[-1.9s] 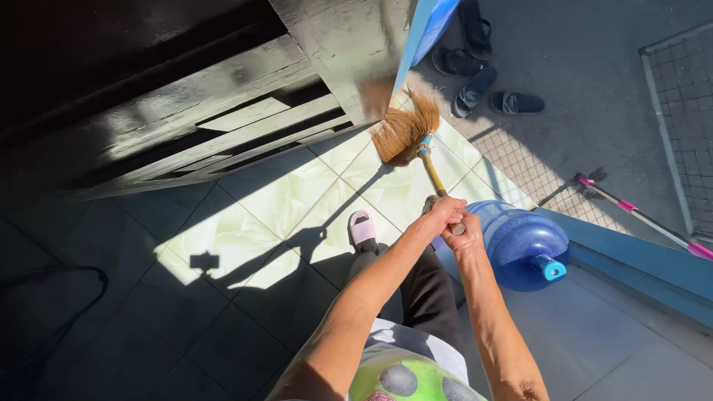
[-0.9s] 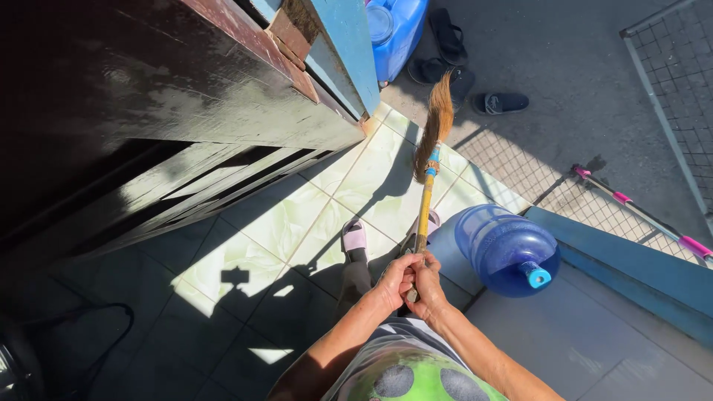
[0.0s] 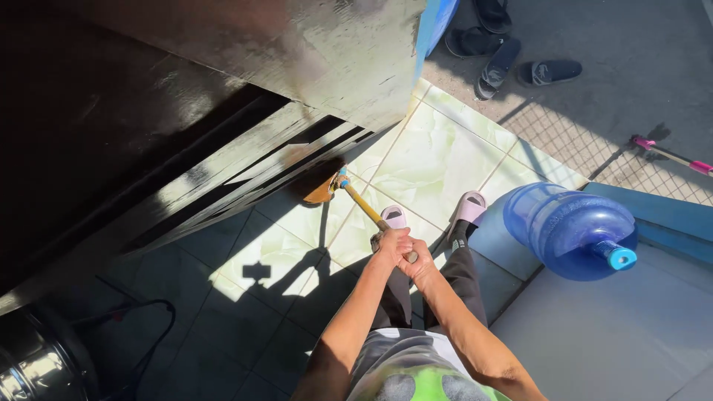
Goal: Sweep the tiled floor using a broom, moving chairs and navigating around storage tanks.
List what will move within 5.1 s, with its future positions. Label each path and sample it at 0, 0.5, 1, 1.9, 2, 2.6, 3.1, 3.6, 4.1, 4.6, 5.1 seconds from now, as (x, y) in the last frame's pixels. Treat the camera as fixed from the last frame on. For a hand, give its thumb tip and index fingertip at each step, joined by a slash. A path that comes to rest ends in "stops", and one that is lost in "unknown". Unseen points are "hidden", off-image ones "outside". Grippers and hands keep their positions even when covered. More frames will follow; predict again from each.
grass broom with yellow handle: (346, 186) (454, 142) (470, 159) (480, 244) (455, 294) (419, 284) (487, 146) (462, 322) (478, 323) (496, 166) (480, 182)
left hand: (408, 227)/(406, 234) (506, 209)/(497, 218) (523, 216)/(522, 227) (434, 304)/(426, 320) (414, 330)/(407, 342) (396, 274)/(397, 278) (441, 182)/(444, 181) (428, 354)/(427, 369) (469, 334)/(469, 339) (471, 194)/(472, 196) (458, 271)/(461, 285)
right hand: (402, 237)/(402, 235) (499, 217)/(500, 215) (519, 223)/(524, 227) (452, 317)/(450, 312) (428, 342)/(424, 340) (399, 270)/(400, 268) (446, 181)/(449, 182) (444, 378)/(440, 374) (470, 335)/(471, 332) (472, 194)/(474, 195) (468, 284)/(476, 268)

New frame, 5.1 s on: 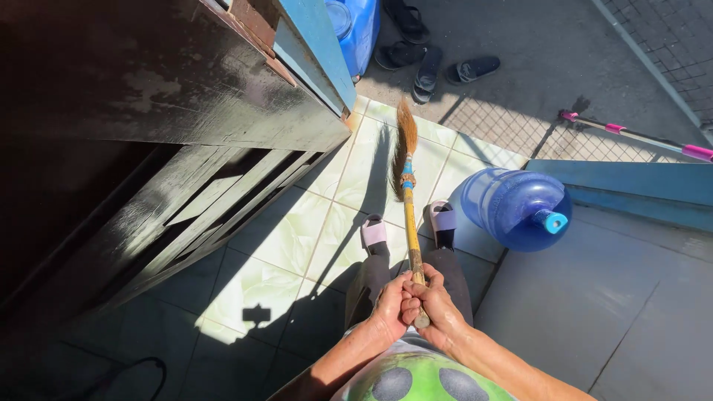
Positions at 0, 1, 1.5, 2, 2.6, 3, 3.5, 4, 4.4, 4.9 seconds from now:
grass broom with yellow handle: (408, 189) (470, 40) (428, 225) (333, 350) (306, 367) (327, 247) (476, 138) (405, 307) outside outside
left hand: (407, 271)/(412, 283) (502, 114)/(492, 123) (488, 269)/(496, 273) (406, 374)/(413, 372) (329, 350)/(333, 347) (365, 240)/(371, 242) (478, 165)/(482, 168) (453, 314)/(466, 313) outside outside
right hand: (410, 280)/(418, 265) (488, 118)/(483, 114) (486, 269)/(487, 269) (408, 377)/(409, 378) (329, 362)/(329, 362) (367, 243)/(367, 242) (474, 160)/(469, 161) (449, 313)/(447, 319) outside (376, 399)/outside

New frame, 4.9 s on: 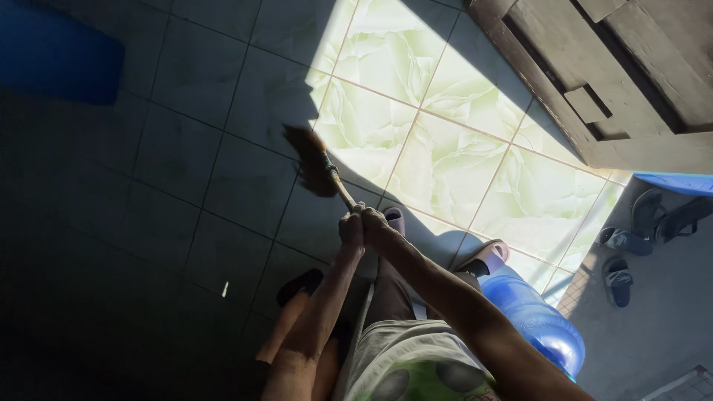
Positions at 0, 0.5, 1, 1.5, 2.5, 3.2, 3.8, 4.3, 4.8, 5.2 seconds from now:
grass broom with yellow handle: (333, 174) (473, 185) (702, 263) (685, 339) (330, 168) (413, 44) (552, 149) (517, 152) (675, 239) outside
left hand: (361, 205)/(365, 210) (497, 232)/(485, 239) (691, 311)/(654, 305) (662, 331)/(631, 317) (365, 190)/(376, 196) (464, 98)/(459, 100) (532, 190)/(511, 190) (520, 204)/(488, 210) (702, 305)/(676, 304) outside
right hand: (355, 209)/(351, 214) (493, 234)/(490, 233) (656, 300)/(652, 291) (637, 322)/(632, 317) (369, 223)/(369, 216) (455, 95)/(449, 98) (527, 185)/(521, 173) (499, 203)/(490, 198) (657, 287)/(658, 278) (693, 307)/(692, 300)

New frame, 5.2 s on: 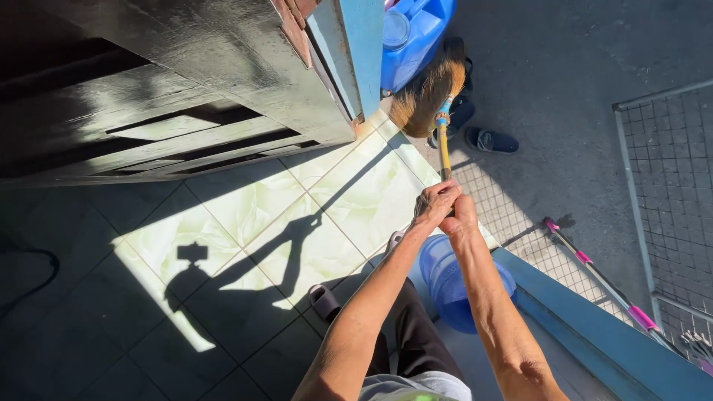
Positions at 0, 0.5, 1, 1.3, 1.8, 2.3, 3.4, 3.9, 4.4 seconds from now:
grass broom with yellow handle: (442, 126) (352, 248) (386, 228) (422, 221) outside (384, 296) (337, 251) (431, 244) (249, 333)
left hand: (448, 195)/(440, 199) (381, 334)/(388, 331) (404, 275)/(405, 281) (381, 303)/(382, 294) outside (373, 275)/(373, 279) (398, 299)/(403, 302) (379, 284)/(382, 292) (274, 338)/(284, 333)
right hand: (450, 186)/(443, 185) (377, 325)/(372, 322) (399, 270)/(391, 270) (381, 301)/(379, 304) outside (369, 272)/(368, 270) (391, 307)/(392, 314) (379, 278)/(376, 282) (278, 347)/(271, 349)

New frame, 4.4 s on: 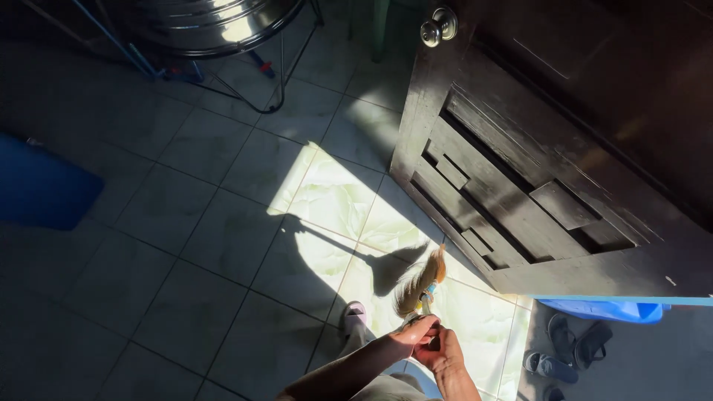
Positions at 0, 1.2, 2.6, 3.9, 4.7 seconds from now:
grass broom with yellow handle: (426, 297) (299, 34) outside outside outside
left hand: (438, 320)/(440, 326) (318, 84)/(315, 86) outside outside outside
right hand: (433, 327)/(429, 322) (310, 68)/(311, 67) outside (407, 3)/(414, 5) outside

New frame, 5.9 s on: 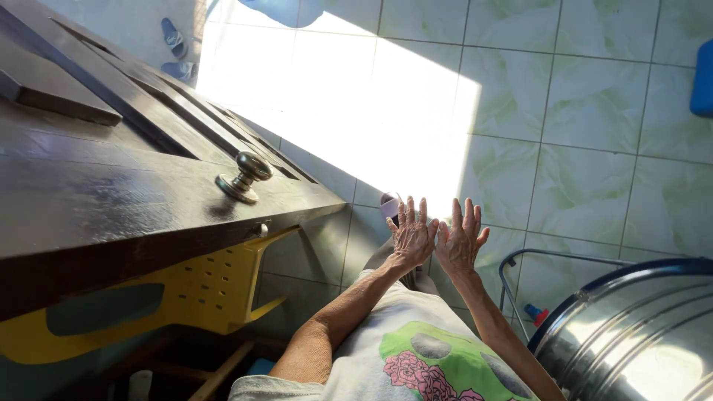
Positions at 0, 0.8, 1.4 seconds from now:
left hand: (434, 220)/(419, 198) (330, 118)/(300, 99) (273, 43)/(240, 39)
right hand: (439, 222)/(455, 201) (331, 109)/(321, 76) (270, 34)/(246, 6)

